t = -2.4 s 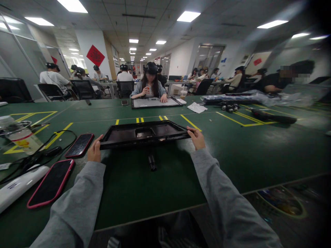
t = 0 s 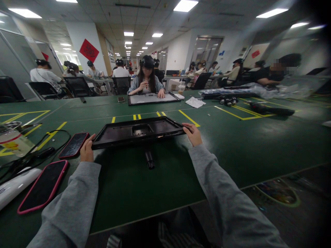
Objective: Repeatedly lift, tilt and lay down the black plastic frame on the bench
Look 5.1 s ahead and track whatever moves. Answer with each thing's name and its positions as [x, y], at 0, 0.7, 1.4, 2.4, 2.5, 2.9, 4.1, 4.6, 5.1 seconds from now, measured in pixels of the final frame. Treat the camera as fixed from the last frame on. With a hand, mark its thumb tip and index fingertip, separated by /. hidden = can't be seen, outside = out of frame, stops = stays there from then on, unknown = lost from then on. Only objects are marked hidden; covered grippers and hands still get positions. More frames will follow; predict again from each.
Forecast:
left hand: [91, 141]/[95, 135] [93, 141]/[96, 135] [93, 140]/[97, 135] [94, 141]/[98, 135] [94, 141]/[98, 135] [93, 141]/[97, 135] [91, 143]/[96, 138] [90, 142]/[94, 138] [83, 146]/[85, 141]
right hand: [183, 127]/[184, 124] [184, 127]/[185, 123] [184, 127]/[185, 123] [184, 127]/[185, 124] [184, 127]/[184, 124] [185, 127]/[183, 124] [185, 127]/[183, 125] [185, 128]/[183, 126] [191, 124]/[187, 125]

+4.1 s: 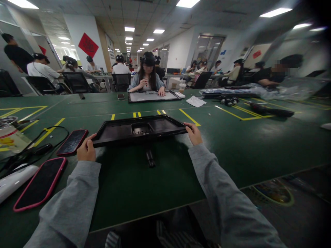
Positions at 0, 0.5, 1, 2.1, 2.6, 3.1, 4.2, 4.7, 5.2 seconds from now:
black plastic monitor back shell: [141, 130] [141, 130] [141, 131] [141, 131] [136, 134] [138, 134] [123, 145] [131, 137] [137, 134]
thin black plastic bezel frame: [141, 127] [141, 128] [141, 129] [141, 129] [136, 131] [139, 132] [123, 143] [131, 135] [137, 132]
left hand: [90, 140]/[95, 135] [89, 139]/[93, 135] [82, 143]/[84, 138] [129, 164]/[131, 162] [111, 159]/[111, 155] [154, 146]/[148, 150] [86, 161]/[88, 161] [99, 145]/[102, 141] [105, 132]/[102, 133]
right hand: [186, 126]/[185, 124] [187, 127]/[185, 125] [193, 123]/[188, 124] [214, 122]/[206, 123] [205, 120]/[199, 124] [197, 122]/[192, 125] [182, 128]/[184, 127] [175, 125]/[177, 123] [181, 132]/[184, 131]

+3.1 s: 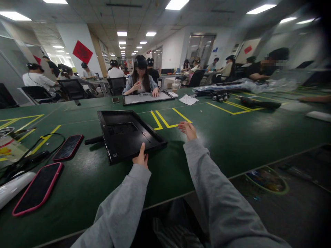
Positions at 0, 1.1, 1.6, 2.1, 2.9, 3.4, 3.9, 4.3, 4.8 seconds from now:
black plastic monitor back shell: [128, 135] [117, 146] [124, 138] [130, 135] stops
thin black plastic bezel frame: [129, 133] [116, 144] [124, 136] [130, 133] [125, 120] [129, 133] stops
left hand: [144, 145]/[139, 149] [80, 164]/[82, 164] [92, 148]/[95, 144] [99, 136]/[96, 137] [85, 142]/[74, 134] [91, 145]/[87, 140] [90, 145]/[88, 142] stops
right hand: [184, 120]/[180, 123] [171, 126]/[173, 125] [166, 124]/[168, 122] [171, 130]/[174, 129] [173, 123]/[175, 114] [169, 129]/[168, 123] [170, 134]/[169, 126] stops

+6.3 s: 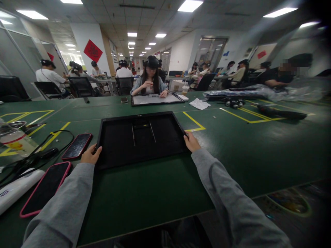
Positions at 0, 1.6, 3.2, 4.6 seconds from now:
thin black plastic bezel frame: [141, 136] [138, 123] [141, 136] [141, 137]
right hand: [185, 136]/[184, 131] [191, 130]/[193, 122] [184, 136]/[183, 130] [185, 137]/[184, 130]

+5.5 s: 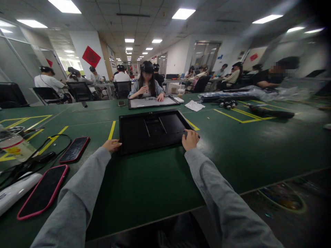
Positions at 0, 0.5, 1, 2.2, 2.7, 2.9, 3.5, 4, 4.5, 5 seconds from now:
black plastic monitor back shell: [154, 131] [165, 125] [144, 135] [140, 136] stops
thin black plastic bezel frame: [154, 129] [165, 123] [144, 133] [140, 134] [139, 133] [135, 117] [139, 131] stops
right hand: [184, 135]/[185, 130] [182, 138]/[182, 133] [183, 136]/[186, 130] [180, 136]/[179, 130] [181, 135]/[180, 127] [185, 129]/[187, 119] [179, 134]/[179, 126] stops

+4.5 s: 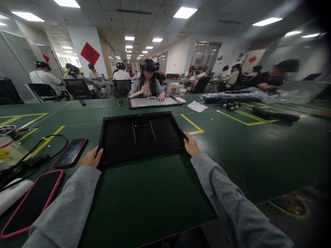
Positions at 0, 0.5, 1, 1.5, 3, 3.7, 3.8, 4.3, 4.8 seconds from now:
black plastic monitor back shell: [142, 137] [142, 137] [142, 137] [142, 137] [142, 137] [142, 137] [142, 137] [147, 135] [171, 125]
thin black plastic bezel frame: [142, 135] [142, 135] [142, 135] [142, 135] [143, 135] [143, 135] [143, 135] [147, 133] [171, 123]
left hand: [101, 150]/[100, 146] [101, 150]/[100, 146] [100, 150]/[98, 146] [102, 150]/[100, 147] [102, 151]/[99, 147] [102, 151]/[99, 147] [102, 151]/[99, 147] [109, 146]/[106, 143] [147, 135]/[142, 134]

